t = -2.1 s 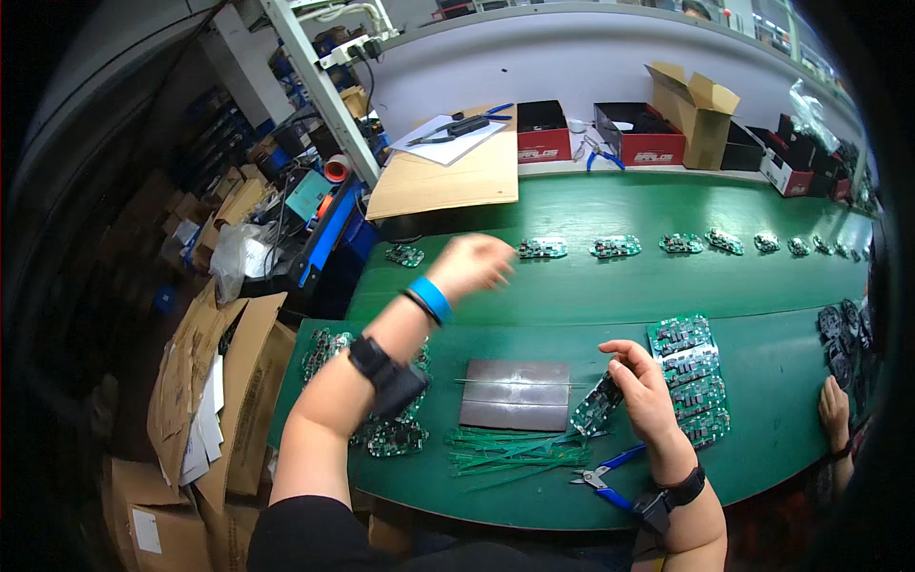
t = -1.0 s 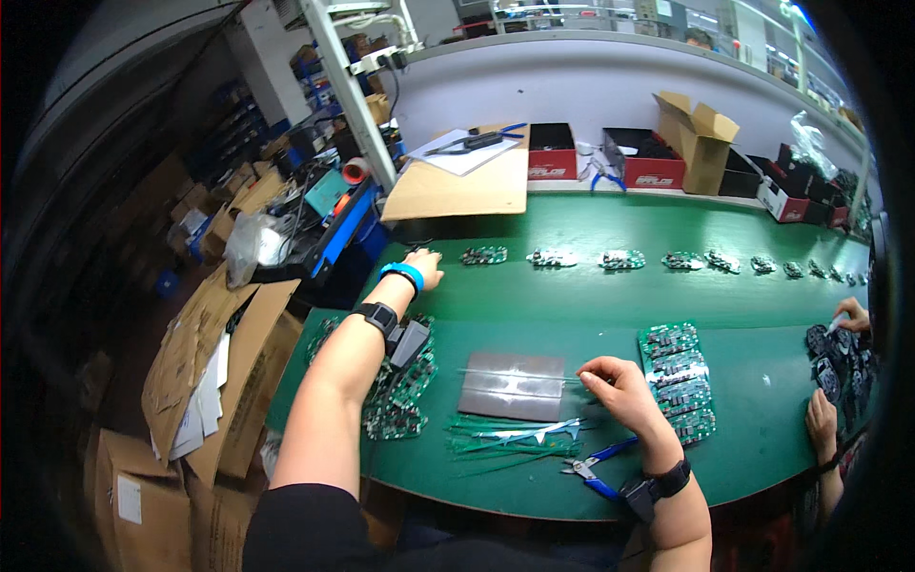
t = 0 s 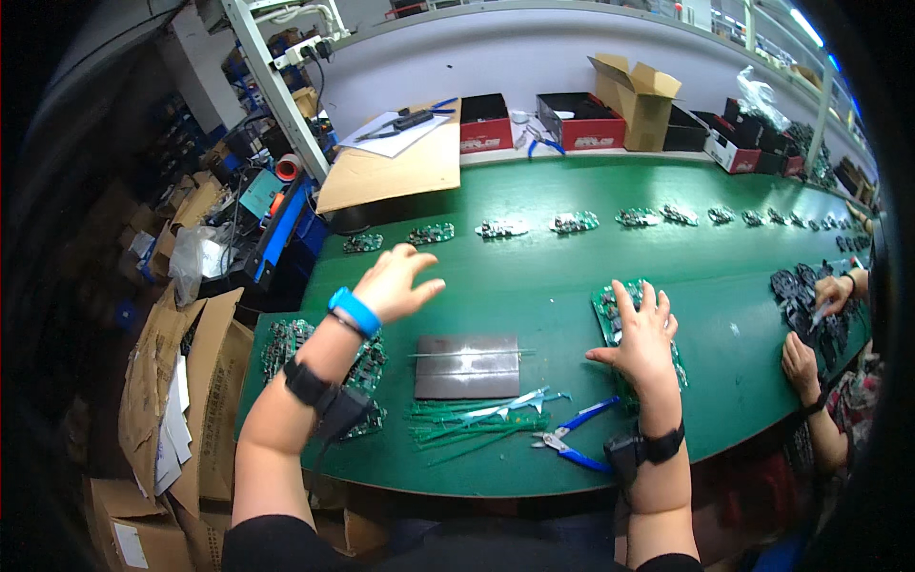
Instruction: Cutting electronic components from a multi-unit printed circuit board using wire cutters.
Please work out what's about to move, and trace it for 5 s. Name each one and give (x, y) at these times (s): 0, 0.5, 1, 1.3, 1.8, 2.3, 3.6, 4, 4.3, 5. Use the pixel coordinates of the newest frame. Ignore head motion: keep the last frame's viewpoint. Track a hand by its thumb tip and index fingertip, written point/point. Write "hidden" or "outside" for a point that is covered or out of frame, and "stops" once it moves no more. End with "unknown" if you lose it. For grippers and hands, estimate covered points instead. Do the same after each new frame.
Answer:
blue-handled wire cutters: (566, 436) (566, 436) (566, 436) (558, 431) (573, 425) (488, 421) (478, 422) (474, 420) (476, 414) (476, 431)
green four-unit circuit panel: (636, 340) (635, 342) (481, 440) (430, 416) (442, 440) (437, 449) hidden (432, 448) (431, 447) (400, 441)
left hand: (437, 286)/(430, 261) (486, 449)/(505, 409) (458, 425)/(472, 400) (397, 405)/(428, 387) (411, 422)/(452, 407) (415, 439)/(438, 411) unknown
right hand: (598, 351)/(618, 287) (622, 348)/(643, 279) (538, 458)/(557, 368) (566, 452)/(589, 398) (559, 453)/(557, 411) (512, 437)/(501, 391) (502, 440)/(493, 394) (500, 435)/(489, 393) (501, 432)/(493, 395) (498, 449)/(490, 409)

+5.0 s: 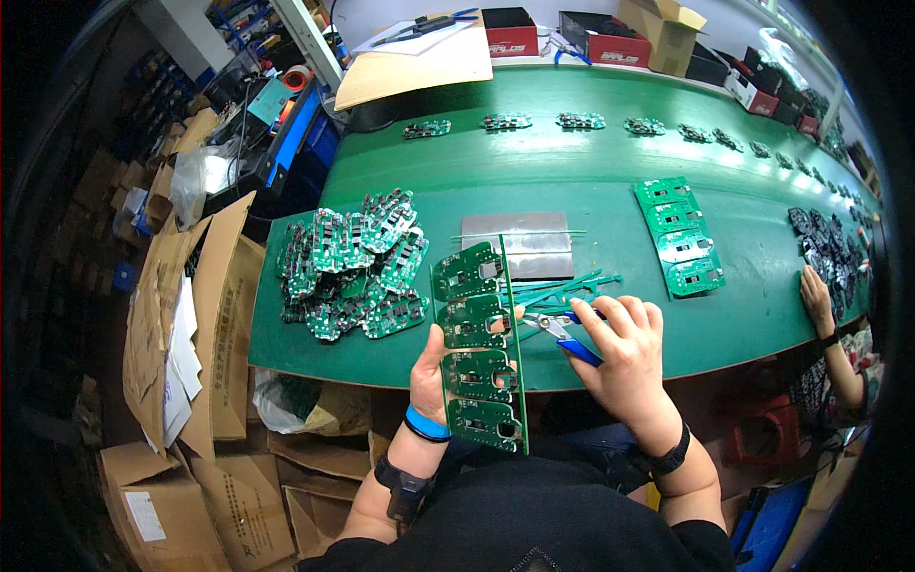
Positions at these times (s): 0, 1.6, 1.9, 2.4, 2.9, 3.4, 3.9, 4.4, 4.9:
blue-handled wire cutters: (563, 330) (543, 336) (548, 325) (555, 317) (542, 348) (536, 347) (530, 346) stops
green four-unit circuit panel: (479, 347) (497, 337) (494, 331) (471, 336) (472, 311) (475, 309) (477, 310) stops
left hand: (432, 320)/(487, 300) (460, 326)/(482, 298) (451, 320)/(478, 296) (422, 314)/(476, 292) (425, 294)/(472, 277) (425, 295)/(463, 272) (429, 291)/(470, 275) (441, 290)/(479, 275) (438, 291)/(479, 276)
right hand: (580, 352)/(579, 303) (566, 358)/(559, 305) (569, 348)/(564, 302) (568, 338)/(569, 295) (570, 371)/(554, 312) unknown

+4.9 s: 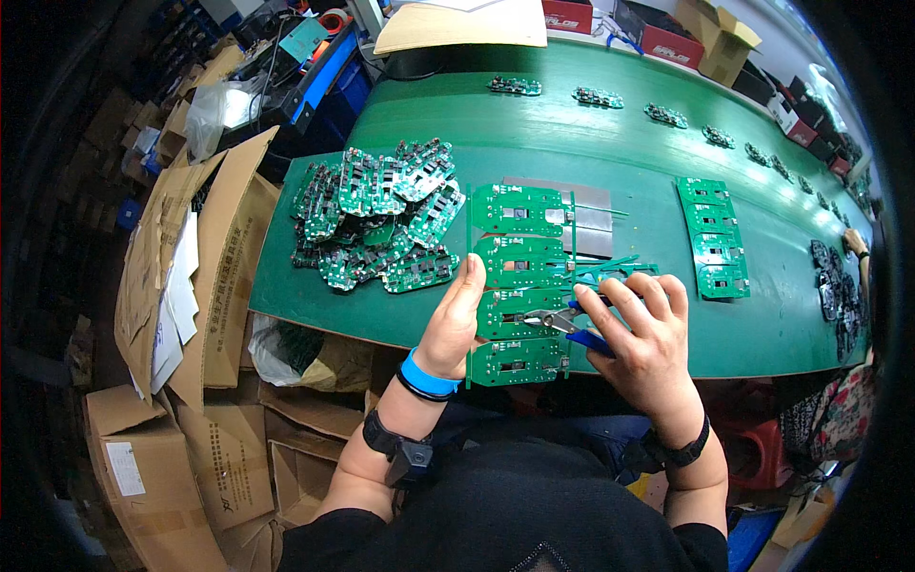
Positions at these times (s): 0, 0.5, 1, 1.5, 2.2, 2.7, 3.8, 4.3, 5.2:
blue-handled wire cutters: (572, 323) (572, 327) (626, 294) (597, 292) (562, 347) (559, 347) (560, 345) (598, 302) (644, 324)
green four-unit circuit panel: (520, 285) (523, 284) (499, 286) (499, 294) (505, 261) (505, 262) hidden (506, 306) (474, 297)
left hand: (478, 255)/(520, 245) (480, 254)/(524, 246) (438, 253)/(504, 241) (450, 265)/(514, 252) (455, 232)/(502, 219) (459, 233)/(505, 221) unknown
right hand: (599, 345)/(587, 290) (601, 344)/(586, 297) (637, 320)/(643, 268) (605, 316)/(610, 269) (589, 374)/(579, 315) (589, 372)/(575, 316) (587, 371)/(574, 319) (608, 330)/(615, 282) (624, 222)/(622, 211)

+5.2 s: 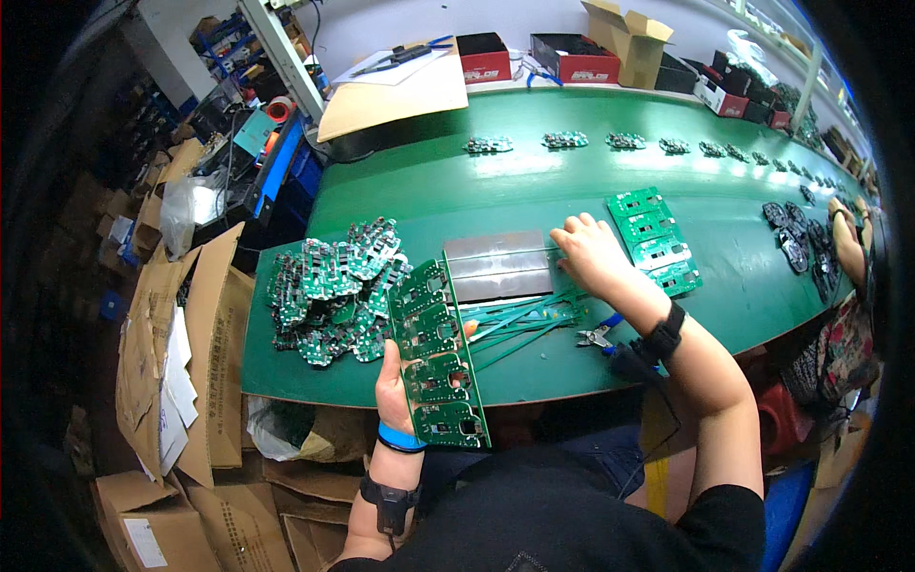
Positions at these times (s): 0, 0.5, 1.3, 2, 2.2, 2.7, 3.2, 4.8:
green four-unit circuit panel: (436, 355) (456, 349) (480, 209) (492, 228) (491, 229) (484, 219) (495, 241) (497, 240)
thin green circuit board edge strip: (503, 253) (505, 272) (508, 306) (513, 315) (513, 315) (513, 315) hidden hidden
left hand: (388, 336)/(437, 311) (400, 327)/(458, 306) (466, 212)/(464, 194) (486, 224)/(492, 201) (486, 225)/(492, 201) (497, 206)/(489, 176) (509, 198)/(490, 220) (485, 223)/(471, 223)
right hand: (567, 253)/(563, 243) (531, 323)/(522, 290) (566, 277)/(576, 280) (578, 289)/(584, 285) (573, 285)/(587, 286) (570, 281)/(579, 281) (571, 264)/(567, 263) (521, 230)/(524, 218)

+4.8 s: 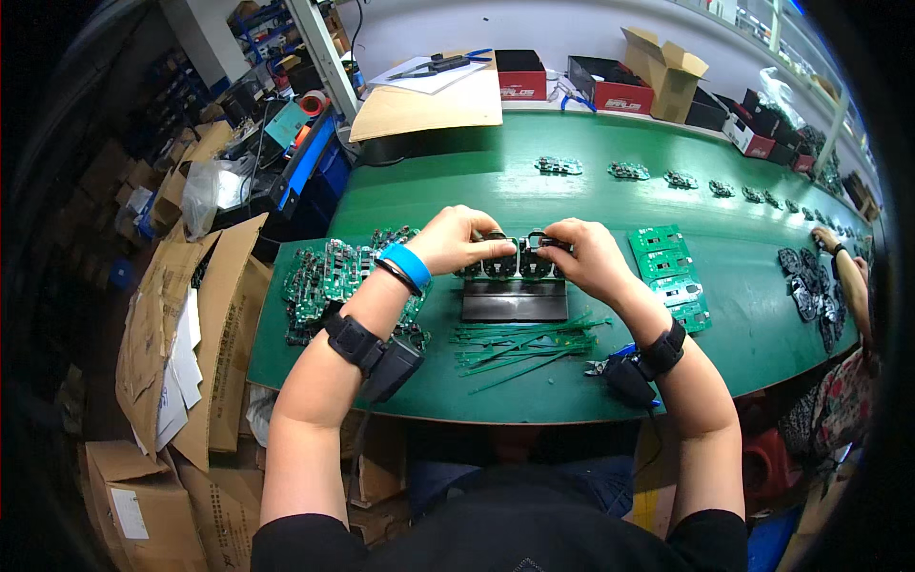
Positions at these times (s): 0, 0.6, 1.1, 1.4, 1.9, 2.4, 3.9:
small green circuit board: hidden hidden (480, 180) (491, 158) (502, 157) stops
small green circuit board: hidden hidden (448, 210) (475, 187) (433, 172) (441, 163) (441, 163)
small green circuit board: hidden hidden (569, 227) (579, 268) (570, 295) (573, 287) (381, 171)
small green circuit board: hidden hidden (588, 243) (602, 284) (599, 300) (597, 298) (587, 308)
left hand: (509, 241)/(495, 239) (504, 222)/(496, 215) (471, 174)/(454, 171) (469, 157)/(454, 159) (415, 141)/(408, 155) (535, 185)/(537, 182) (497, 182)/(495, 183)
right hand: (543, 252)/(547, 240) (528, 220)/(535, 217) (578, 198)/(578, 197) (589, 236)/(587, 232) (580, 254)/(578, 249) (583, 253)/(579, 250) (560, 274)/(571, 269)

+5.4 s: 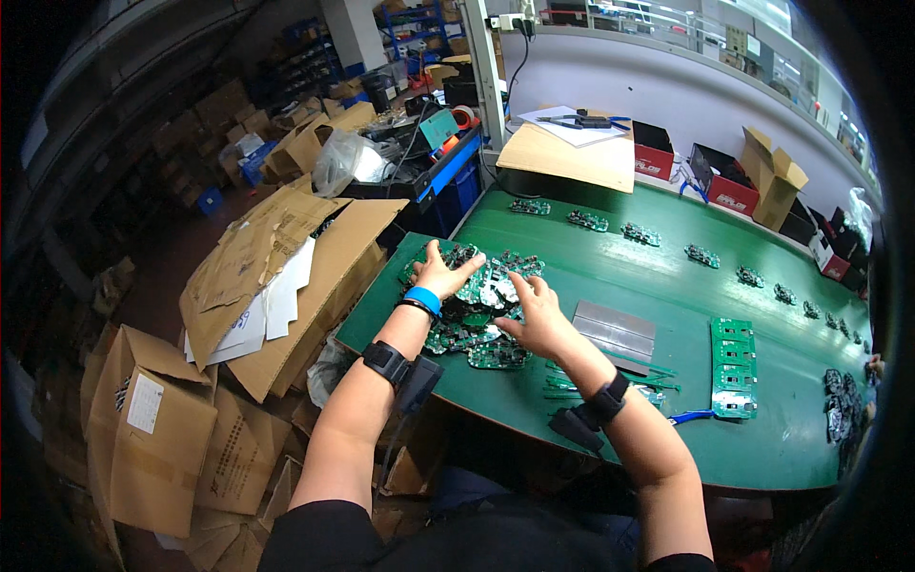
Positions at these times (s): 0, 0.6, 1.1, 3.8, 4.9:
blue-handled wire cutters: (683, 419) (683, 419) (683, 419) (683, 419) (666, 461)
green four-unit circuit panel: (733, 368) (733, 368) (733, 368) (749, 374) (611, 324)
left hand: (480, 260)/(434, 239) (481, 286)/(443, 240) (472, 279)/(449, 251) (223, 285)/(228, 272) (583, 290)/(617, 300)
right hand: (499, 326)/(513, 276) (477, 324)/(492, 275) (483, 326)/(493, 279) (725, 389)/(765, 350) (669, 480)/(689, 438)

